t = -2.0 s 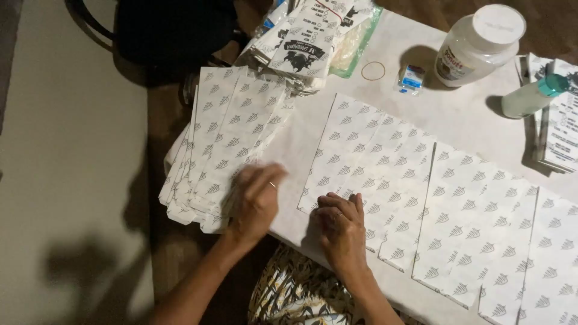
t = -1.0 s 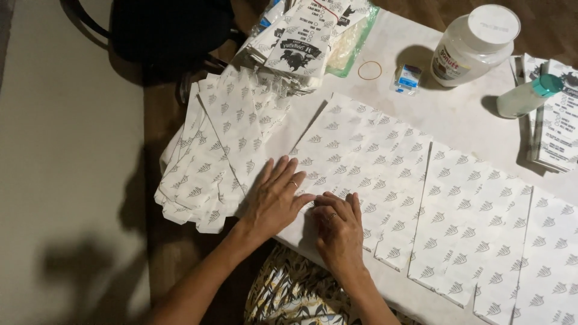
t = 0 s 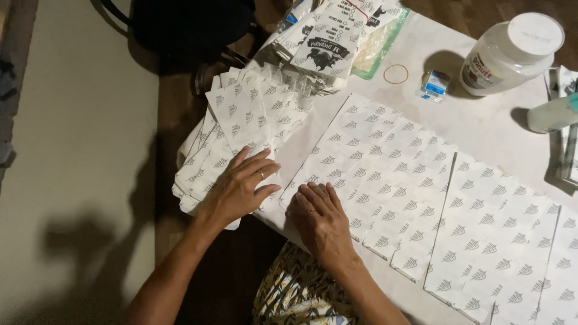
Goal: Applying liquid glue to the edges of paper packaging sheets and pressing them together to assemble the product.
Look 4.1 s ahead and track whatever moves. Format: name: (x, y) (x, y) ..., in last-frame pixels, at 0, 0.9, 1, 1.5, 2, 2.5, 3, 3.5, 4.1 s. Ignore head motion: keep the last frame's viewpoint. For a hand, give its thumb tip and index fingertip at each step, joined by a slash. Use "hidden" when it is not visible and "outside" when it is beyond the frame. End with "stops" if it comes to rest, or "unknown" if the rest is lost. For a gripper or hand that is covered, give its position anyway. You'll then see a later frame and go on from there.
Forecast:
left hand: (278, 189)/(279, 165) (260, 174)/(273, 147) (288, 194)/(296, 183) (286, 203)/(294, 193) (296, 198)/(292, 193) (290, 194)/(300, 184) (313, 198)/(326, 189) (326, 201)/(339, 209) outside
right hand: (298, 217)/(296, 192) (303, 208)/(300, 193) (306, 207)/(304, 193) (299, 211)/(298, 196) (304, 202)/(304, 202) (305, 203)/(301, 199) (328, 211)/(323, 205) (554, 310)/(566, 312) outside

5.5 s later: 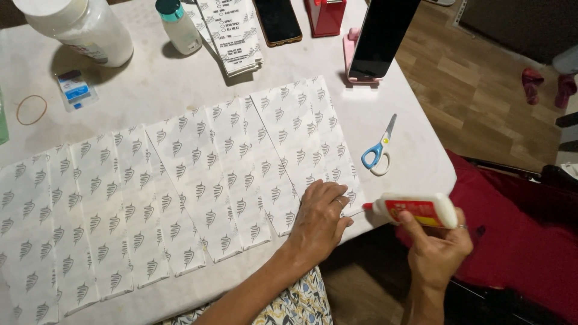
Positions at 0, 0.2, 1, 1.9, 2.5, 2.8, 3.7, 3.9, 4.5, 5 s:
white glue bottle with red label: (415, 211) (430, 215) (415, 212) (402, 217) (355, 220) (394, 218) (395, 216) (364, 219) (323, 228) (312, 230)
left hand: (350, 222)/(349, 198) (353, 214)/(350, 197) (332, 207)/(349, 196) (323, 219)/(322, 205) (317, 229)/(322, 205) (324, 222)/(323, 203) (282, 215)/(299, 204) (292, 231)/(291, 217) (293, 242)/(289, 216) (279, 229)/(287, 213)
right hand: (403, 210)/(429, 207) (421, 215)/(447, 213) (405, 209)/(428, 206) (398, 217)/(417, 208) (348, 225)/(365, 214) (385, 218)/(408, 210) (395, 216)/(408, 209) (361, 221)/(380, 206) (320, 233)/(336, 218) (312, 235)/(328, 221)

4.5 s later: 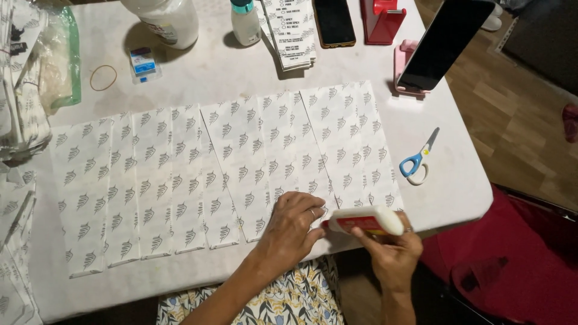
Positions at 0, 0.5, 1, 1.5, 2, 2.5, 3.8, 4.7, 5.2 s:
white glue bottle with red label: (363, 222) (353, 222) (388, 222) (321, 224) (352, 222) (325, 226) (322, 221) (311, 223) (316, 223)
left hand: (325, 235)/(324, 209) (313, 220)/(324, 206) (290, 212)/(296, 203) (286, 245)/(284, 215) (288, 243)/(287, 221) (279, 233)/(282, 219) (259, 238)/(259, 222) (254, 235)/(255, 222) (238, 233)/(254, 222)
right hand: (354, 229)/(371, 218) (346, 229)/(363, 219) (382, 225)/(400, 215) (315, 235)/(331, 217) (346, 229)/(363, 215) (318, 234)/(332, 220) (317, 229)/(332, 214) (307, 233)/(323, 215) (312, 231)/(327, 212)

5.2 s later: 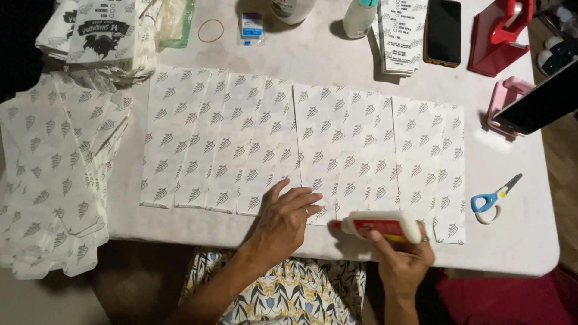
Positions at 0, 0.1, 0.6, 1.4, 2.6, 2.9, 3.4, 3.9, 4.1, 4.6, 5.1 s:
white glue bottle with red label: (379, 227) (392, 229) (336, 218) (335, 218) (290, 208) (274, 205) (288, 206) (310, 208) (304, 202) (268, 198) (245, 199)
left hand: (301, 214)/(321, 208) (296, 212)/(317, 206) (277, 228)/(282, 207) (278, 220)/(283, 207) (248, 225)/(252, 199) (238, 222)/(250, 200) (242, 205)/(252, 199) (231, 207)/(250, 199) (215, 192)/(221, 188) (220, 201)/(219, 197) (209, 221)/(219, 196)
right hand: (374, 234)/(393, 220) (386, 235)/(403, 224) (329, 227)/(345, 216) (331, 228)/(347, 211) (283, 220)/(299, 201) (268, 218)/(283, 197) (283, 218)/(299, 198) (306, 216)/(322, 203) (301, 211)/(316, 197) (265, 209)/(281, 193) (240, 210)/(257, 186)

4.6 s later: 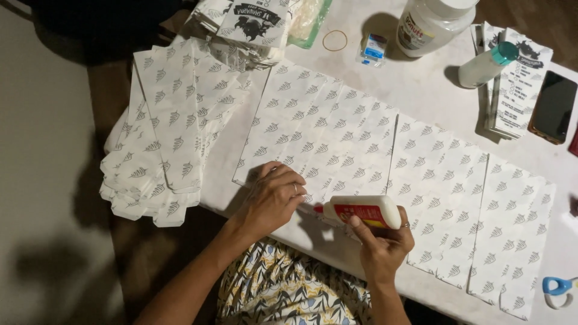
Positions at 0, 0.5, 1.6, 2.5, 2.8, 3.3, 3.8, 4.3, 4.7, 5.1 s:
white glue bottle with red label: (359, 212) (334, 205) (356, 214) (297, 184) (328, 194) (298, 185) (319, 192) (328, 188) (302, 181) (291, 178)
left hand: (304, 199)/(305, 195) (288, 214)/(303, 193) (289, 192)/(304, 191) (263, 205)/(273, 188) (272, 195)/(281, 180) (255, 189)/(275, 179) (258, 181)/(279, 180) (253, 170)/(264, 165) (248, 176)/(245, 168) (240, 181)/(246, 170)
right hand: (354, 221)/(373, 211) (328, 215)/(347, 196) (351, 222)/(368, 207) (290, 196)/(305, 176) (322, 204)/(338, 188) (290, 196)/(306, 180) (313, 203)/(331, 183) (324, 198)/(340, 185) (296, 191)/(313, 174) (284, 188)/(300, 172)

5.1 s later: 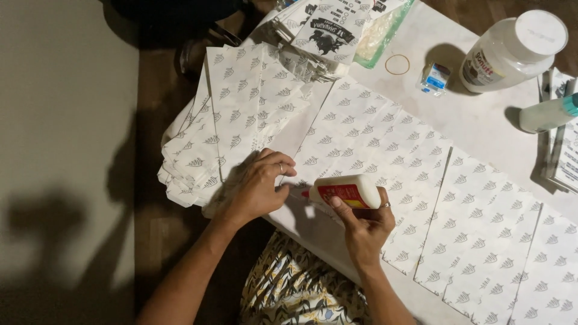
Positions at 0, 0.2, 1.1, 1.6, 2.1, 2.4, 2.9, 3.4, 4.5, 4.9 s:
white glue bottle with red label: (343, 192) (333, 190) (333, 191) (337, 192) (319, 177) (358, 199) (381, 217) (354, 207) (370, 209) (422, 228)
left hand: (287, 186)/(294, 176) (281, 193)/(291, 179) (282, 186)/(291, 178) (282, 183)/(293, 175) (276, 182)/(291, 174) (279, 177)/(294, 174) (311, 201)/(328, 198) (310, 197)/(327, 196) (309, 194)/(331, 195) (301, 190)/(331, 195)
right hand: (335, 202)/(353, 188) (321, 199)/(339, 186) (320, 200)/(337, 186) (328, 202)/(345, 185) (308, 188)/(321, 178) (353, 208)/(374, 192) (375, 226)/(393, 213) (347, 216)/(363, 201) (364, 219)/(381, 206) (417, 234)/(427, 236)

